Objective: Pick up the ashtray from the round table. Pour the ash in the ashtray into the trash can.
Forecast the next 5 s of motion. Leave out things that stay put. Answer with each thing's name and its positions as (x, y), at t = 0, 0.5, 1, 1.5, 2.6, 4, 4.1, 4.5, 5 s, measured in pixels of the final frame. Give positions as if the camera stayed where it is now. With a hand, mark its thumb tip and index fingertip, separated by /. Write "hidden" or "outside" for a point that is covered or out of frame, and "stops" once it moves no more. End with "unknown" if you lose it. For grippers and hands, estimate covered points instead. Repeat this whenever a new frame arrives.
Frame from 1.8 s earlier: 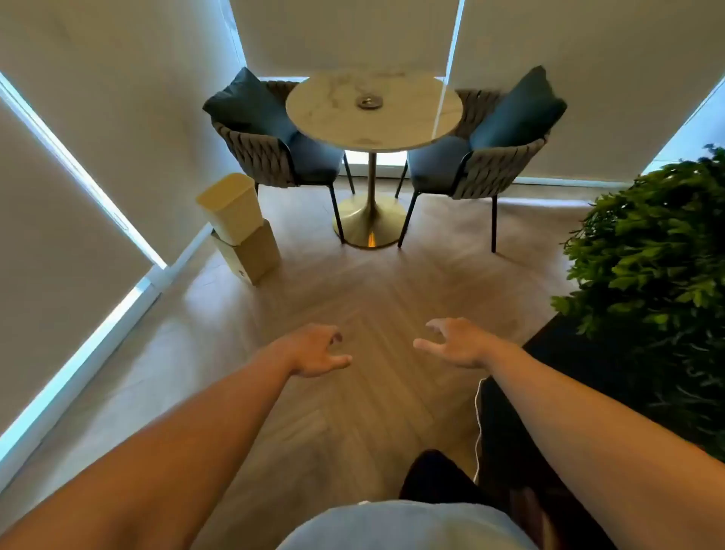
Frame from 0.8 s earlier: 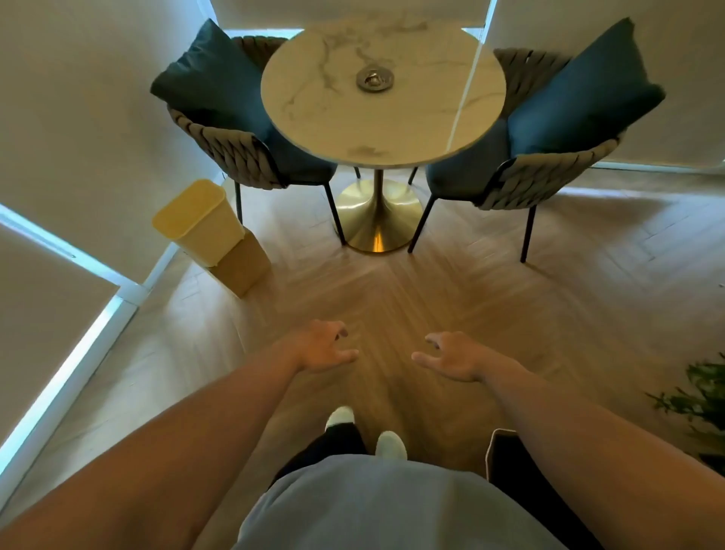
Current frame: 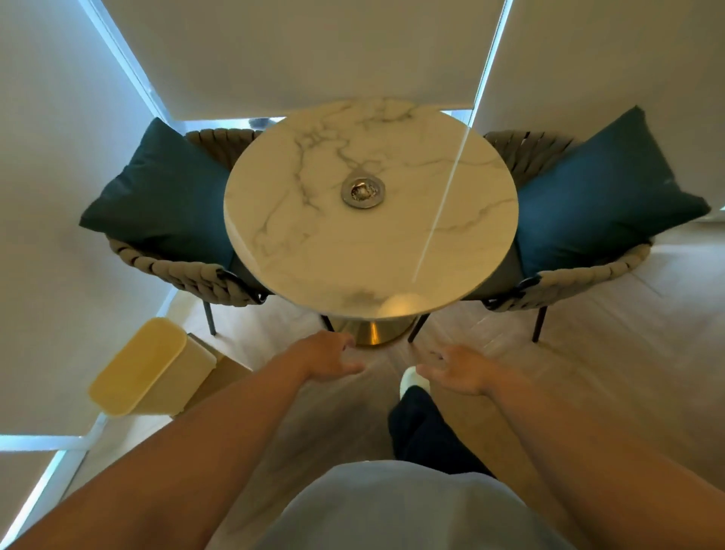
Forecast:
round metal ashtray: (362, 191) (362, 191) (362, 191) (364, 189) (364, 169) (312, 236) (291, 255) (157, 320) (40, 321)
left hand: (365, 364)/(352, 343) (364, 250)/(350, 246) (351, 198)/(342, 186) (360, 210)/(348, 176) (365, 187)/(354, 150) (341, 248)/(292, 202) (324, 263)/(266, 226) (188, 328)/(111, 300) (51, 338)/outside
right hand: (414, 366)/(429, 345) (401, 245)/(411, 240) (378, 199)/(394, 201) (365, 199)/(381, 174) (367, 188)/(374, 152) (337, 224)/(329, 218) (320, 242)/(314, 242) (185, 297)/(190, 304) (73, 303)/(73, 307)

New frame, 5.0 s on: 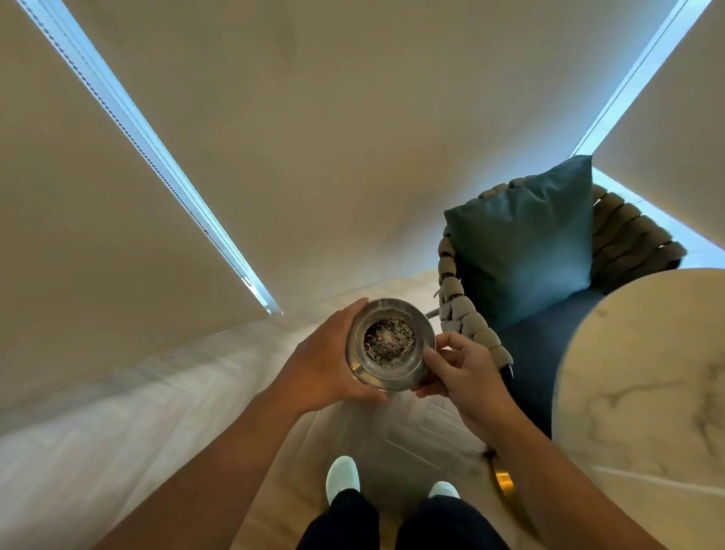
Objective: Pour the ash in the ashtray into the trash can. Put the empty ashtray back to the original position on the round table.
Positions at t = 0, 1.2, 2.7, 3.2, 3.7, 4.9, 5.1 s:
round metal ashtray: (390, 344) (372, 341) (373, 340) (367, 339) (373, 348) outside outside
left hand: (395, 399)/(375, 298) (348, 381)/(334, 316) (348, 383)/(335, 318) (370, 366)/(356, 312) (372, 384)/(368, 317) outside outside
right hand: (424, 352)/(419, 354) (390, 342)/(388, 344) (390, 344)/(388, 346) (385, 344)/(385, 346) (369, 377)/(396, 318) outside outside

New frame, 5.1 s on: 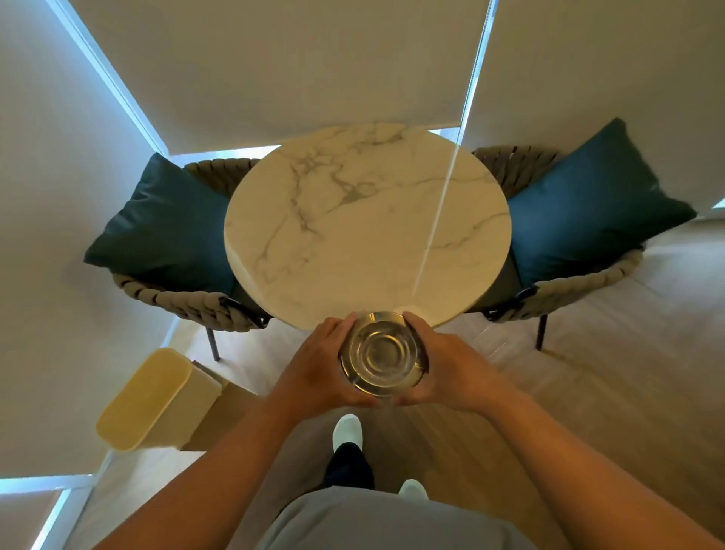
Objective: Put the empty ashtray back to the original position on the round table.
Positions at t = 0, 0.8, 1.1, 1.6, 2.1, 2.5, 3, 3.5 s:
round metal ashtray: (383, 354) (359, 239) (366, 218) stops
left hand: (386, 400)/(359, 310) (355, 268)/(344, 218) (365, 242)/(351, 203) (371, 233)/(357, 203) (372, 231)/(356, 202) (372, 233)/(356, 203) (371, 233)/(355, 207) (366, 234)/(350, 214)
right hand: (383, 403)/(392, 309) (358, 268)/(378, 214) (366, 242)/(379, 203) (372, 236)/(384, 201) (373, 235)/(387, 196) (373, 234)/(387, 200) stops

